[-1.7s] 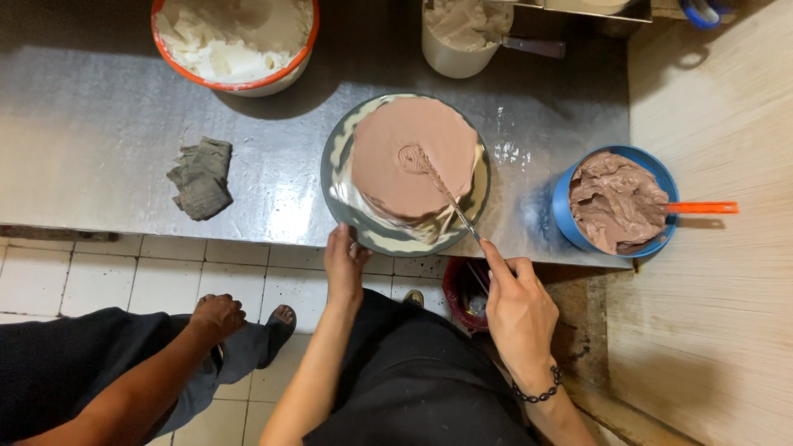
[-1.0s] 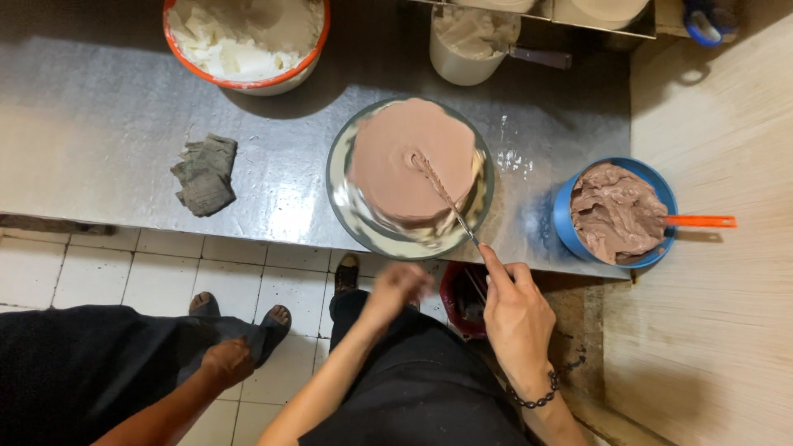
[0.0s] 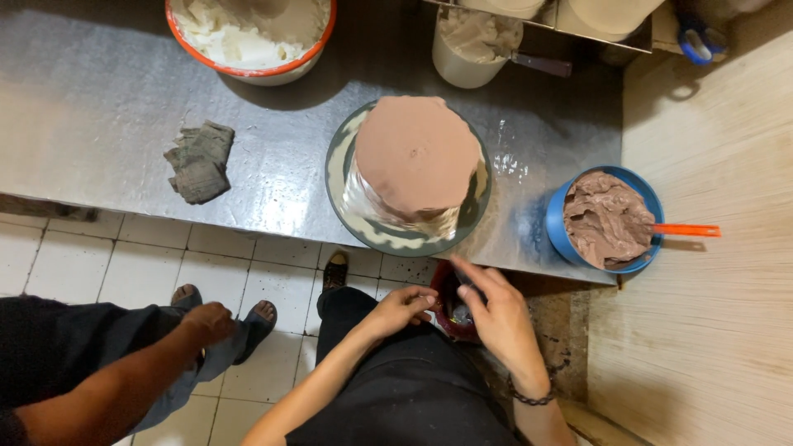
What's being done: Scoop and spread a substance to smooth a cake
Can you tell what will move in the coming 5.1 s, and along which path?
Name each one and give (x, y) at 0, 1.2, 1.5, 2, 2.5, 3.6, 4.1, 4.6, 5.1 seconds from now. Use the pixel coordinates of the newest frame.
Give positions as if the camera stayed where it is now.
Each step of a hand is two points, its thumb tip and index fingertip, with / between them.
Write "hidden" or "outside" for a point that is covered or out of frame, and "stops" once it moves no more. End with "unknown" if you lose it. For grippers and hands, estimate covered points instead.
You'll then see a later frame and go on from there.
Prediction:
metal icing spatula with black handle: (451, 251) (579, 324) (576, 202) (338, 151) (351, 190) (362, 199) (369, 204) (386, 211) (480, 238)
green and cream cake turntable: (409, 180) (409, 180) (409, 180) (397, 177) (391, 182) (391, 181) (393, 178) (398, 179) (404, 178)
chocolate frosted cake on foil board: (416, 157) (416, 157) (416, 157) (398, 168) (389, 166) (399, 161) (403, 159) (409, 157) (411, 157)
left hand: (432, 298)/(437, 295) (381, 277)/(385, 262) (406, 284)/(411, 264) (418, 259)/(425, 251) (341, 226)/(352, 210) (383, 254)/(395, 237) (362, 239)/(374, 223) (338, 224)/(346, 208) (341, 230)/(343, 217)
right hand: (466, 289)/(453, 257) (570, 372)/(582, 348) (580, 255)/(586, 236) (351, 144)/(371, 139) (363, 178)/(361, 181) (368, 210)/(380, 181) (389, 198)/(396, 189) (411, 210)/(426, 216) (535, 239)/(495, 220)

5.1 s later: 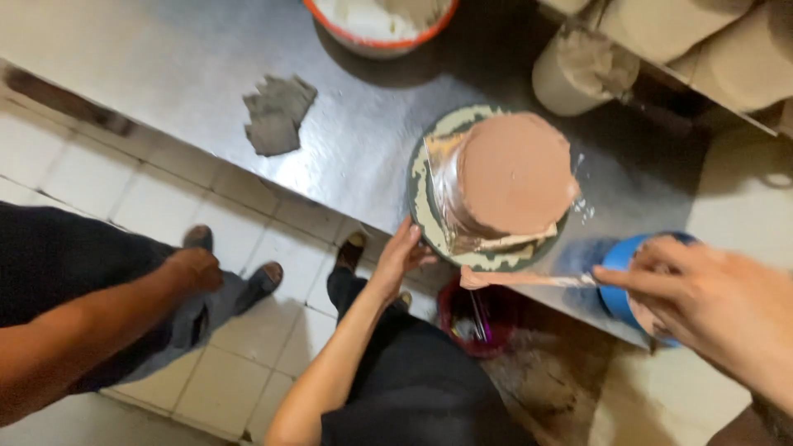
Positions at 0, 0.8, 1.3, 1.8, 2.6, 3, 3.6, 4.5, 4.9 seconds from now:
metal icing spatula with black handle: (576, 281) (647, 352) (645, 400) (661, 311) (462, 160) (464, 179) (464, 185) (469, 201) (479, 206)
green and cream cake turntable: (488, 192) (492, 190) (492, 190) (492, 190) (482, 190) (474, 188) stops
chocolate frosted cake on foil board: (511, 176) (514, 175) (514, 175) (514, 175) (491, 178) (487, 168) (489, 172) stops
left hand: (417, 228)/(411, 213) (407, 228)/(412, 223) (391, 235)/(403, 233) (423, 254)/(426, 241) (466, 262)/(473, 268) (412, 222)/(415, 210) (409, 212)/(413, 198) (438, 242)/(443, 226) (443, 253)/(451, 238)
right hand: (641, 300)/(600, 268) (626, 378)/(641, 369) (630, 425)/(646, 405) (657, 353)/(662, 345) (473, 171)/(510, 160) (483, 182)/(493, 175) (486, 186)/(473, 181) (466, 216)/(500, 201) (494, 211)/(505, 203)

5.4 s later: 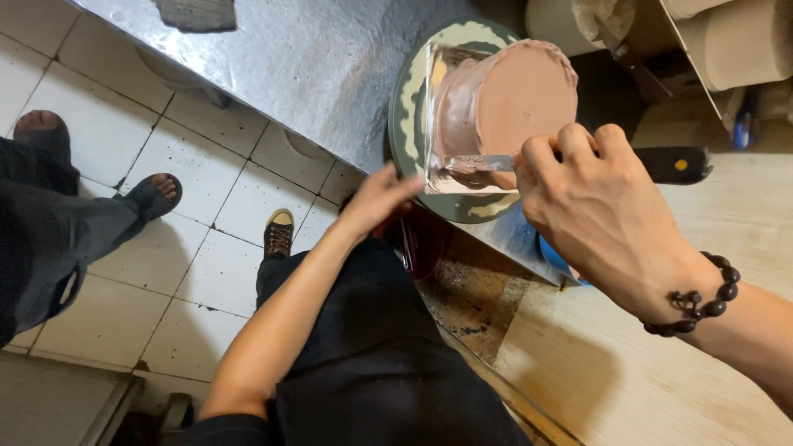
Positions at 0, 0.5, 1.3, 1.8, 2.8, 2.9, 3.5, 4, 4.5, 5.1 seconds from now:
metal icing spatula with black handle: (514, 162) (515, 168) (514, 170) (515, 172) (519, 175) (524, 181) (576, 301) (564, 285) (567, 285) (546, 279)
green and cream cake turntable: (465, 124) (465, 122) (465, 118) (465, 122) (468, 123) (466, 123) (476, 123) (463, 115) (456, 110) (475, 128)
chocolate frosted cake on foil board: (512, 107) (512, 109) (507, 110) (508, 110) (507, 116) (504, 119) (502, 118) (474, 98) (467, 90) (495, 118)
left hand: (420, 181)/(414, 161) (407, 157)/(406, 136) (411, 174)/(398, 145) (420, 189)/(422, 173) (420, 193)/(420, 173) (409, 171)/(408, 151) (414, 175)/(403, 139) (398, 189)/(397, 191) (394, 201)/(396, 192) (399, 132)/(384, 114)
right hand: (527, 175)/(542, 153) (546, 175)/(544, 158) (547, 185)/(551, 178) (540, 193)/(547, 180) (543, 197)/(571, 216) (555, 198)/(579, 229) (598, 336)/(590, 302) (526, 320)/(561, 302) (557, 311)/(547, 310) (537, 314)/(534, 305)

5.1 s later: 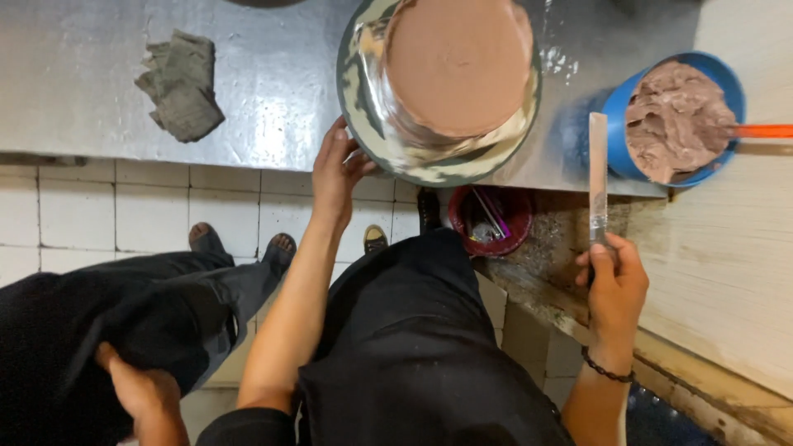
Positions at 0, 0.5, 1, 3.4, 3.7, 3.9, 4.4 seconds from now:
metal icing spatula with black handle: (598, 204) outside (651, 220) hidden hidden (628, 201) (564, 212)
chocolate frosted cake on foil board: (455, 66) (450, 53) (446, 46) (460, 50) (472, 63) (455, 49) (447, 69)
left hand: (349, 136)/(349, 122) (369, 150)/(357, 128) (388, 173)/(377, 155) (411, 163)/(402, 153) (394, 157)/(392, 153) (408, 164)/(398, 158) (360, 148)/(355, 136)
right hand: (599, 249)/(598, 238) outside (643, 249)/(646, 245) unknown

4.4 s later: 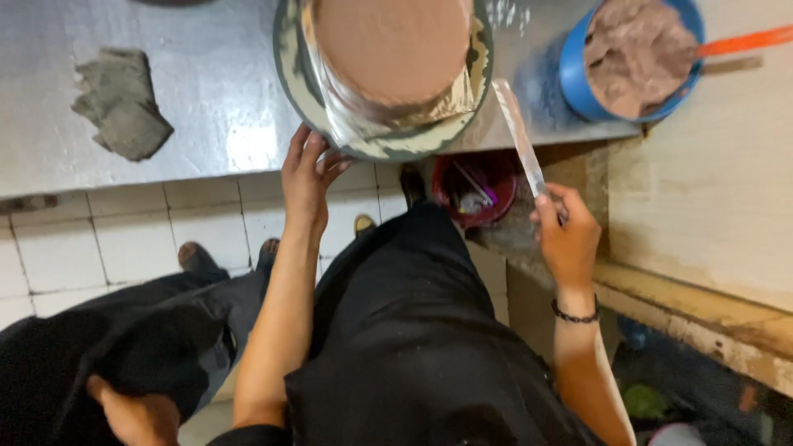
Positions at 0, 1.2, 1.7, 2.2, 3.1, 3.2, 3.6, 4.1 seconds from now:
metal icing spatula with black handle: (530, 167) outside (328, 40) (293, 58) (322, 103) (324, 104) (331, 105) (337, 100)
chocolate frosted cake on foil board: (389, 43) (397, 24) (396, 32) (394, 37) (393, 27) (394, 23) stops
left hand: (315, 139)/(310, 128) (380, 165)/(365, 157) (347, 150)/(352, 133) (392, 159)/(396, 146) (380, 162)/(385, 145) (358, 151)/(353, 134) (369, 163)/(375, 141) (354, 157)/(367, 141)
right hand: (542, 200)/(542, 191) (580, 49)/(583, 8) (316, 17)/(349, 17) (292, 27)/(328, 23) (322, 114)/(354, 76) (325, 108)/(359, 80) (340, 117)/(365, 76) (346, 114)/(371, 72)

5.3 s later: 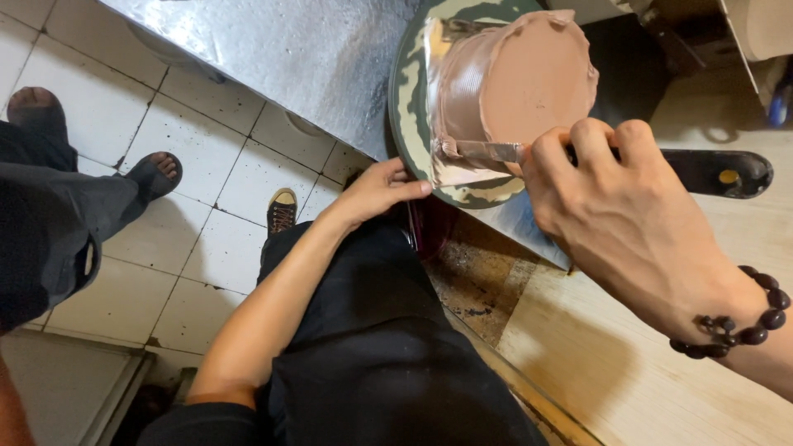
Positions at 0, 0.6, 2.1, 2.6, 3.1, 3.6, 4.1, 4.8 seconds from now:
metal icing spatula with black handle: (520, 152) (530, 164) (537, 288) (680, 189) (506, 67) (506, 100) (507, 130) (512, 142)
chocolate frosted cake on foil board: (522, 85) (523, 89) (502, 65) (520, 79) (501, 84) (515, 84) (520, 80) (521, 83)
left hand: (427, 183)/(430, 158) (421, 169)/(422, 143) (383, 152)/(383, 151) (440, 223)/(432, 193) (450, 197)/(450, 184) (389, 139)/(388, 112) (403, 145)/(400, 113) (386, 132)/(380, 100)
right hand: (568, 153)/(586, 161) (576, 171)/(589, 175) (530, 312)/(529, 307) (683, 248)/(698, 218) (544, 59)/(562, 67) (553, 90)/(558, 106) (522, 136)/(568, 135) (515, 153)/(572, 152)

